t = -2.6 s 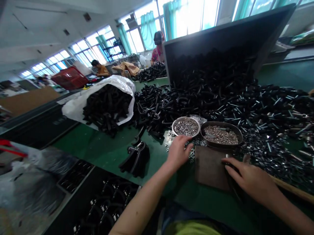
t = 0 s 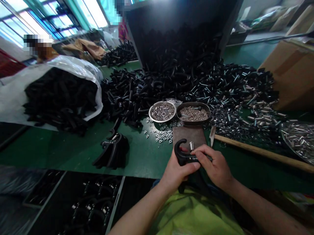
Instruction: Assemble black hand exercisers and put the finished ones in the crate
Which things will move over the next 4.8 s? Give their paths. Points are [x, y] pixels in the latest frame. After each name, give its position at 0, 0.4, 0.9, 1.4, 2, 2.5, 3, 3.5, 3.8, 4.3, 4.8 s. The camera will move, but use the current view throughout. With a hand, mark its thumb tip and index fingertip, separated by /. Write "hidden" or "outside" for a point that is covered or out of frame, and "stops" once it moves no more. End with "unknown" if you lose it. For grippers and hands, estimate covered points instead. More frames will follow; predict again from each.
wooden-handled hammer: [253, 149] [253, 149] [253, 149] [253, 149] [253, 149] [253, 149] [253, 149] [253, 149] [250, 149] [233, 142] [226, 161]
black hand exerciser with spring: [197, 160] [191, 161] [187, 161] [187, 152] stops
left hand: [199, 164]/[188, 152] [191, 168]/[182, 138] [194, 169]/[183, 144] [164, 127]/[164, 122] [156, 121]/[156, 119] [164, 104]/[165, 105] [163, 101]/[163, 102] [177, 142]/[177, 145] [183, 147]/[184, 144] [187, 148]/[188, 151] [185, 157]/[179, 149]
right hand: [197, 153]/[193, 157] [187, 154]/[183, 157] [185, 153]/[188, 156] [171, 108]/[170, 110] [162, 103]/[163, 103] [181, 115]/[181, 116] [186, 132]/[186, 135] [183, 138]/[183, 139] [219, 141]/[221, 138] [215, 134]/[208, 128] [205, 156]/[199, 149]

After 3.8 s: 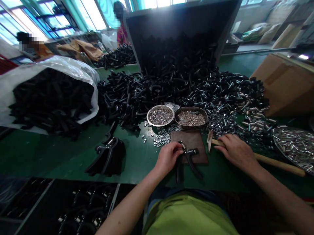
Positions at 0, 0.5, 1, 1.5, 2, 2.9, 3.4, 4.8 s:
wooden-handled hammer: [245, 153] [230, 147] [224, 167] [247, 159] [241, 155] [241, 155] hidden [235, 141]
black hand exerciser with spring: [186, 158] [187, 157] [185, 158] [181, 153] [191, 153] [186, 156] [187, 157] [189, 158]
black hooked exerciser handle: [179, 162] [178, 163] [176, 159] [184, 161] [195, 160] [194, 163] [196, 162] [195, 161]
left hand: [181, 152]/[182, 149] [185, 153]/[186, 155] [183, 162]/[177, 154] [184, 155]/[184, 152] [187, 144]/[187, 137] [186, 115]/[186, 115] [179, 141]/[179, 142] [190, 153]/[186, 150]
right hand: [216, 145]/[218, 142] [213, 139]/[206, 133] [204, 161]/[197, 153] [213, 136]/[211, 132] [191, 115]/[191, 116] [191, 142]/[190, 143] [188, 141]/[188, 142] [232, 147]/[223, 134]

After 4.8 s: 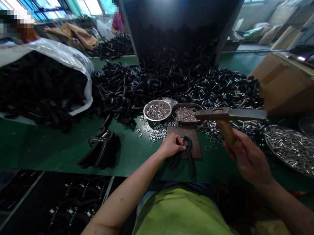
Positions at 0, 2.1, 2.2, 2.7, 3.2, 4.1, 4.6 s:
wooden-handled hammer: [230, 137] [225, 147] [227, 147] [238, 153] stops
black hand exerciser with spring: [184, 153] [96, 146] stops
black hand exerciser with spring: hidden hidden hidden [155, 69] [129, 128] [164, 146] [173, 154]
small steel spring: hidden hidden hidden hidden hidden [184, 151] [183, 144]
left hand: [185, 149]/[182, 145] [149, 100]/[149, 96] [162, 85]/[162, 76] [160, 71]/[156, 68] [136, 124]/[135, 123] [176, 148]/[174, 143] [177, 154]/[180, 149]
right hand: [226, 143]/[219, 130] [222, 148]/[217, 143] [221, 143]/[216, 137] [235, 110]/[229, 110] unknown

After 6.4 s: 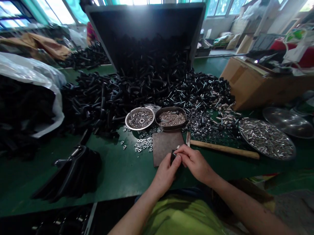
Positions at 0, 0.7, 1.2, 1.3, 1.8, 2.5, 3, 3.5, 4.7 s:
black hand exerciser with spring: [169, 161] [160, 161] [158, 159] [156, 159] [156, 145] [163, 152] [163, 152] [163, 152] [153, 153]
small steel spring: [176, 152] [153, 146] [153, 146] [150, 146] [156, 133] [165, 142] [165, 141] hidden [162, 138]
adjusting screw with black knob: hidden [186, 133] [164, 155] [163, 156] [162, 146] hidden hidden hidden hidden
right hand: [180, 153]/[175, 155] [191, 134]/[188, 131] [165, 153]/[162, 148] [163, 158]/[160, 150] [163, 143]/[161, 146] [139, 117]/[139, 118] [140, 112]/[139, 113] [165, 142]/[160, 140] [167, 118]/[166, 118]

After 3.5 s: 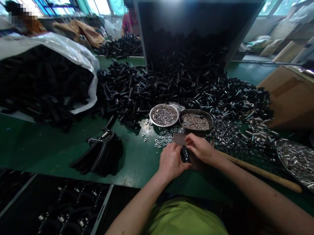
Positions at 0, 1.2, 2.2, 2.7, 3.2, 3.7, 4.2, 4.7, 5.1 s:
wooden-handled hammer: [253, 168] [253, 168] [253, 168] [254, 166] [242, 161] [249, 167] [258, 177] stops
black hand exerciser with spring: [185, 155] [177, 153] [188, 155] [187, 155] [187, 155] [186, 151] [205, 161] [205, 162] [205, 166]
black hooked exerciser handle: hidden hidden hidden hidden hidden hidden hidden [119, 94] [184, 158]
small steel spring: hidden [188, 141] [191, 145] [192, 147] [192, 146] [191, 144] [194, 145] [197, 146] [200, 146]
left hand: [189, 164]/[183, 151] [180, 142]/[180, 141] [194, 165]/[191, 145] [192, 167]/[186, 151] [192, 167]/[186, 150] [197, 160]/[185, 148] [145, 115]/[151, 110] [131, 93]/[128, 96] [212, 175]/[192, 151]
right hand: [189, 145]/[184, 142] [197, 121]/[195, 121] [194, 151]/[193, 152] [231, 159]/[233, 157] [225, 156]/[215, 145] [225, 158]/[223, 148] [201, 153]/[199, 152] [203, 152]/[201, 151] [211, 154]/[203, 157]

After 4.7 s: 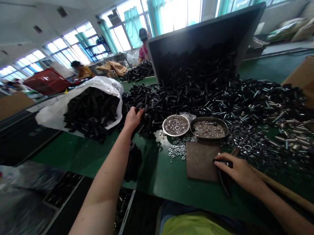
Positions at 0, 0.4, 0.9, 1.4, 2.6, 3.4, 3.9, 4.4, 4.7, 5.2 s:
wooden-handled hammer: [270, 183] [270, 183] [270, 183] [270, 183] [270, 183] [270, 183] [270, 183] [270, 183] [288, 194] [249, 178]
black hand exerciser with spring: [222, 173] [217, 177] [214, 179] [204, 174] [202, 173] [202, 173] [202, 173] [203, 173] [205, 174] [206, 175]
black hooked exerciser handle: [137, 112] [194, 167] [196, 170] [193, 174] [194, 175] stops
small steel spring: [209, 155] [211, 155] [209, 162] [205, 164] [202, 160] stops
left hand: [146, 110]/[144, 113] [221, 185]/[202, 160] [218, 176]/[204, 161] [210, 185]/[195, 155] [174, 117]/[175, 119] [183, 120]/[183, 120] [192, 145]/[190, 149] [198, 164]/[197, 165] [200, 164]/[200, 165] [201, 169]/[202, 171]
right hand: [216, 162]/[216, 161] [219, 163]/[212, 166] [219, 177]/[212, 172] [202, 165]/[205, 172] [183, 118]/[181, 119] [204, 128]/[204, 127] [205, 150]/[204, 153] [204, 157]/[201, 156] [249, 173]/[256, 171] [228, 166]/[218, 156]

